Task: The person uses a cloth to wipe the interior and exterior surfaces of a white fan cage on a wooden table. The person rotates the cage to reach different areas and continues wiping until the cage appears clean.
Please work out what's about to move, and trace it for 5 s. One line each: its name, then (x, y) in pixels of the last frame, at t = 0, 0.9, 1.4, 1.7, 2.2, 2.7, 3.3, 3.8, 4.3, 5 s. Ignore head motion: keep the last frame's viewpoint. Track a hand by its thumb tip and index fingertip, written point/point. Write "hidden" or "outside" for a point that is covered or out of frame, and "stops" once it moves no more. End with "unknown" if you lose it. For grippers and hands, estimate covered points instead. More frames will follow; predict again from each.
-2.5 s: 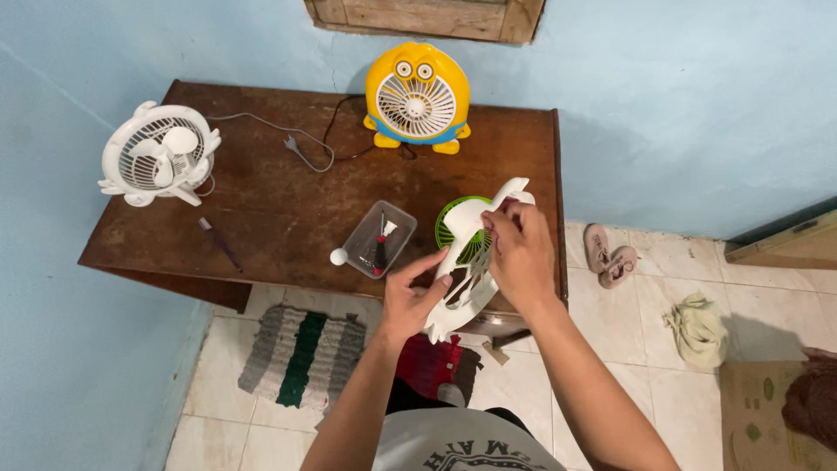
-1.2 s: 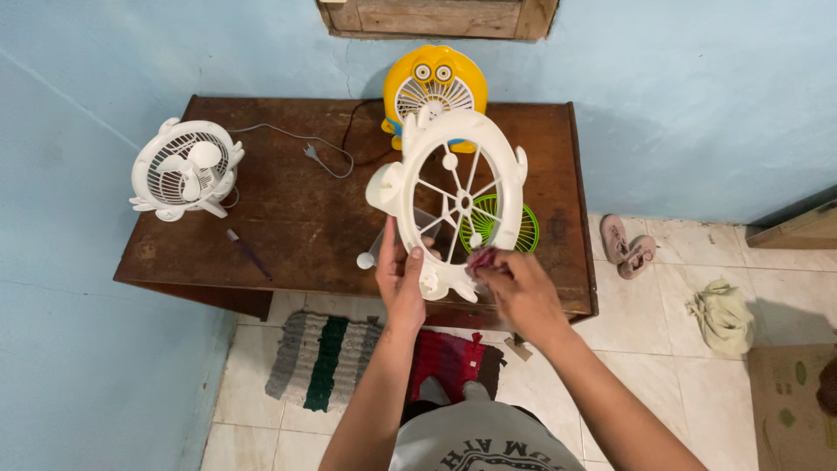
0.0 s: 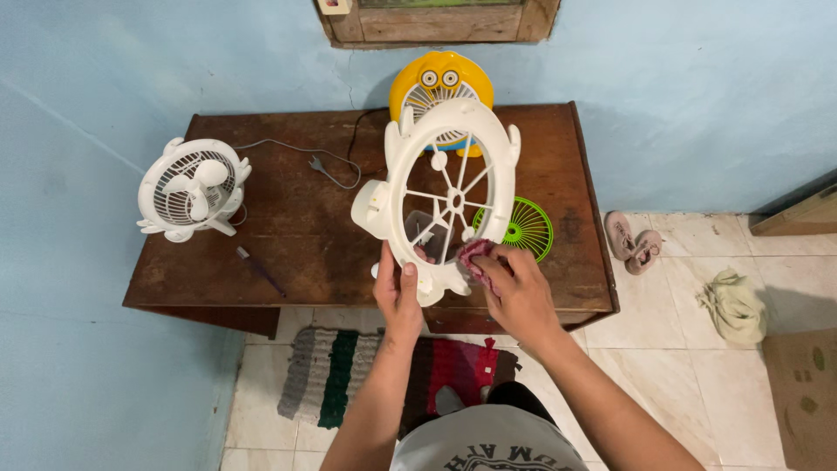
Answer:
white duck-shaped fan cage: (454, 200) (469, 213) (471, 216) (493, 216) (498, 217) (521, 231) (537, 236) (500, 235) (478, 229) (499, 192)
pink and red cloth: (476, 258) (490, 270) (518, 260) (507, 271) (544, 268) (517, 252) (528, 271) (545, 257) (454, 208) (499, 211)
left hand: (412, 264)/(395, 229) (424, 269)/(407, 235) (419, 251)/(409, 224) (452, 236)/(441, 210) (435, 240)/(433, 215) (453, 253)/(461, 244) (484, 256)/(457, 225) (544, 279)/(571, 255) (477, 222)/(475, 203) (490, 221)/(481, 208)
right hand: (487, 282)/(477, 261) (499, 284)/(486, 273) (529, 282)/(515, 263) (501, 289)/(503, 281) (552, 267)/(548, 250) (519, 290)/(523, 248) (602, 246)/(589, 243) (582, 228)/(559, 224) (525, 243)/(523, 225) (489, 270)/(499, 220)

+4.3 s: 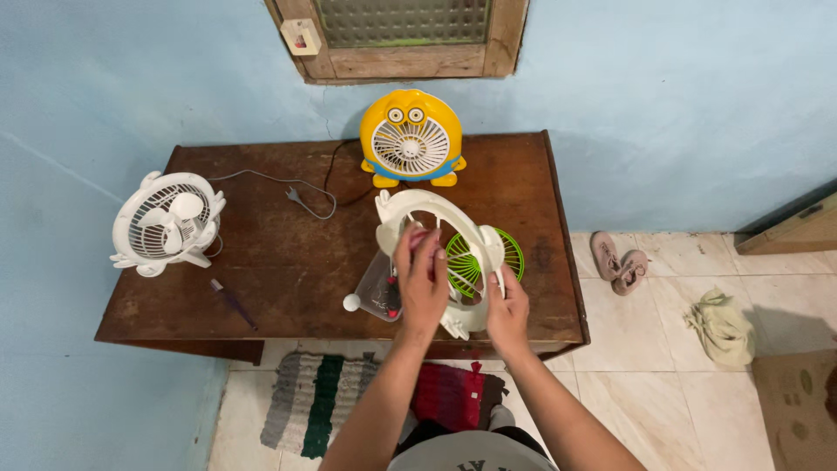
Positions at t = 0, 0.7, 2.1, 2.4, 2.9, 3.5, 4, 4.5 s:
white duck-shaped fan cage: (445, 259) (463, 224) (453, 251) (421, 258) (429, 259) (460, 236) (467, 236) (479, 231)
pink and red cloth: (417, 241) (464, 243) (394, 253) (455, 246) (443, 242) (493, 261) (475, 273) (475, 271)
left hand: (440, 254)/(437, 236) (454, 253)/(447, 238) (407, 281)/(396, 267) (446, 288)/(465, 267) (451, 278)/(462, 259) (483, 303)/(495, 288) (479, 315)/(489, 295) (474, 312)/(482, 294)
right hand: (491, 274)/(490, 255) (454, 301)/(462, 252) (505, 279)/(520, 253) (477, 290)/(489, 259) (479, 298)/(492, 265) (538, 260)/(522, 246) (546, 260)/(526, 254) (560, 259)/(537, 250)

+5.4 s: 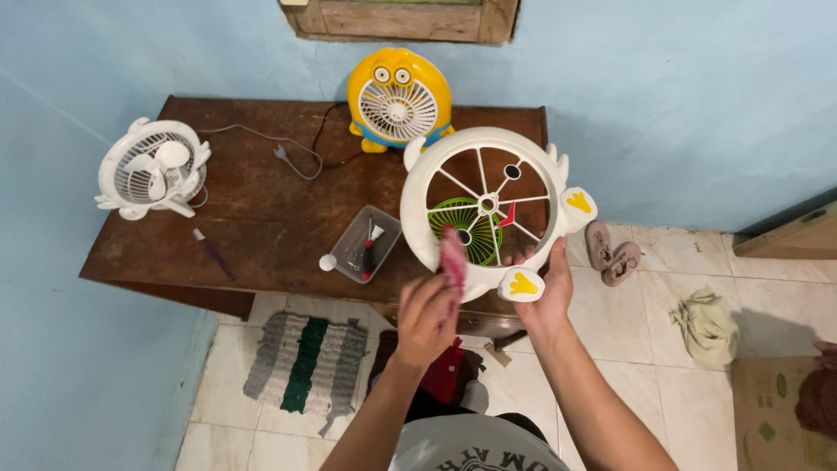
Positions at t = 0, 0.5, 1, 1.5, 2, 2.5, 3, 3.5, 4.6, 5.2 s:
white duck-shaped fan cage: (487, 205) (466, 231) (457, 232) (428, 198) (399, 174) (402, 180) (385, 178) (370, 183) (371, 204) (359, 208)
pink and red cloth: (452, 262) (447, 257) (438, 262) (421, 234) (391, 209) (368, 208) (333, 202) (328, 211) (351, 238) (376, 223)
left hand: (448, 292)/(447, 282) (454, 293)/(461, 279) (434, 301)/(446, 288) (423, 278)/(435, 264) (399, 253)/(404, 231) (372, 253)/(370, 232) (340, 242)/(340, 223) (327, 250)/(332, 236) (363, 284)/(367, 265) (366, 264)/(374, 246)
right hand: (564, 240)/(542, 237) (546, 239)/(524, 241) (534, 221)/(513, 228) (468, 260)/(464, 239) (436, 233)/(439, 222) (443, 234)/(435, 232) (427, 227)/(412, 229) (415, 230)/(399, 234) (434, 228)/(423, 233) (421, 233)/(411, 234)

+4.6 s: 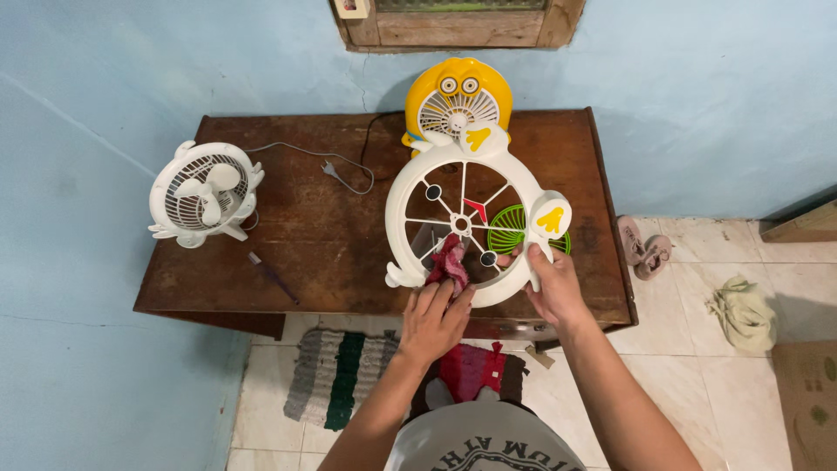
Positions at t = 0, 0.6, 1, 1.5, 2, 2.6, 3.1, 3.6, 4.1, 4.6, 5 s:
white duck-shaped fan cage: (462, 224) (449, 228) (448, 236) (450, 250) (449, 252) (457, 251) (469, 245) (463, 230) (472, 232) (484, 214) (498, 202)
pink and red cloth: (449, 262) (476, 245) (475, 251) (431, 223) (436, 234) (427, 232) (440, 229) (470, 253) (455, 269) (489, 257) (487, 247)
left hand: (464, 308)/(471, 289) (468, 288)/(476, 269) (468, 297)/(475, 280) (429, 263)/(435, 240) (450, 277)/(453, 250) (425, 263)/(430, 242) (439, 262)/(445, 244) (483, 298)/(485, 281) (437, 300)/(456, 285) (479, 296)/(496, 275) (485, 281)/(496, 260)
right hand: (535, 246)/(518, 251) (518, 252)/(505, 252) (521, 257)/(506, 262) (524, 270)/(509, 274) (512, 281)/(498, 284) (527, 279)/(512, 282) (543, 268)/(527, 270) (536, 253)/(522, 250) (543, 239)/(527, 249) (555, 252)/(527, 246) (575, 239)/(543, 227)

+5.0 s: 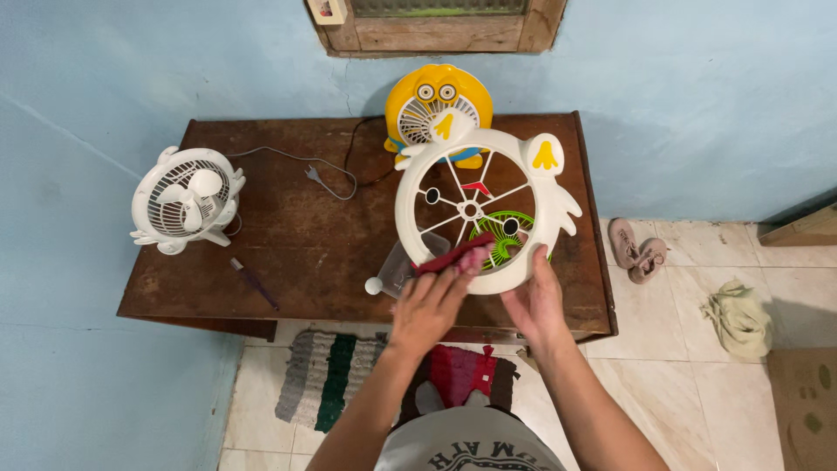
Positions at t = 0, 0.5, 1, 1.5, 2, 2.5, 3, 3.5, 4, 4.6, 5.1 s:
white duck-shaped fan cage: (472, 209) (462, 217) (484, 223) (461, 242) (434, 240) (387, 245) (374, 247) (391, 250) (371, 234) (409, 235) (420, 244)
pink and red cloth: (460, 256) (472, 267) (469, 278) (479, 289) (425, 293) (362, 295) (343, 288) (361, 293) (358, 285) (374, 274) (383, 285)
left hand: (459, 291)/(469, 270) (478, 306)/(491, 288) (457, 319)/(453, 305) (478, 329)/(487, 314) (435, 325)/(443, 309) (372, 320)/(376, 307) (346, 310)/(350, 298) (354, 316)/(363, 304) (351, 311)/(369, 298) (370, 300)/(376, 285) (381, 302)/(384, 290)
right hand: (549, 248)/(519, 234) (545, 250)/(511, 241) (579, 256)/(546, 245) (554, 250)/(522, 245) (529, 234)/(499, 238) (471, 231)/(448, 239) (457, 231)/(433, 240) (474, 231)/(453, 239) (455, 240)/(445, 234) (453, 279)/(459, 270) (465, 282)/(467, 278)

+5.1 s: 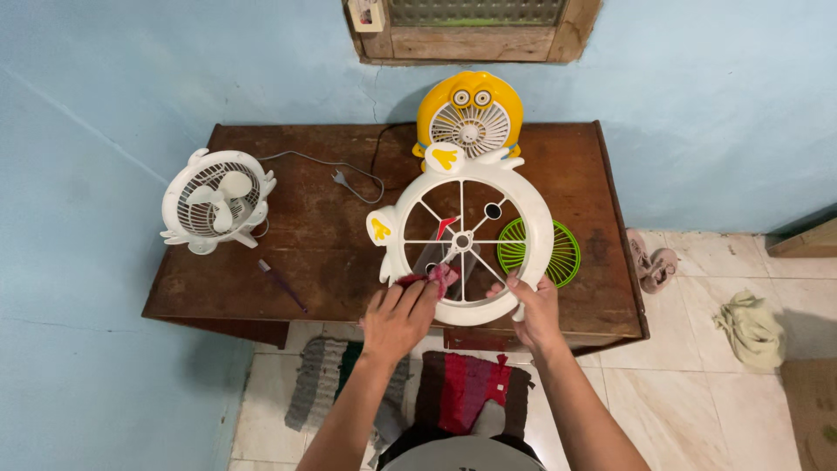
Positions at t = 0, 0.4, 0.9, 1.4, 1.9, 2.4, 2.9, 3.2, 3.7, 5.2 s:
white duck-shaped fan cage: (463, 241) (475, 237) (477, 259) (498, 255) (494, 259) (469, 236) (441, 233) (418, 231) (373, 231) (321, 241)
pink and red cloth: (433, 277) (472, 288) (474, 312) (468, 297) (463, 304) (458, 286) (410, 267) (383, 266) (351, 275) (289, 286)
left hand: (431, 294)/(435, 282) (492, 316)/(499, 300) (501, 326)/(503, 315) (476, 312)/(481, 303) (459, 320)/(470, 310) (473, 312)/(474, 297) (411, 283)/(413, 269) (390, 287)/(395, 274) (368, 302)/(368, 285) (304, 310)/(302, 296)
right hand: (508, 279)/(510, 276) (524, 280)/(527, 276) (530, 294)/(531, 292) (551, 292)/(550, 289) (551, 289)/(549, 287) (513, 276)/(514, 273) (489, 267)/(489, 266) (466, 260)/(464, 259) (419, 258)/(418, 257) (359, 275)/(362, 273)

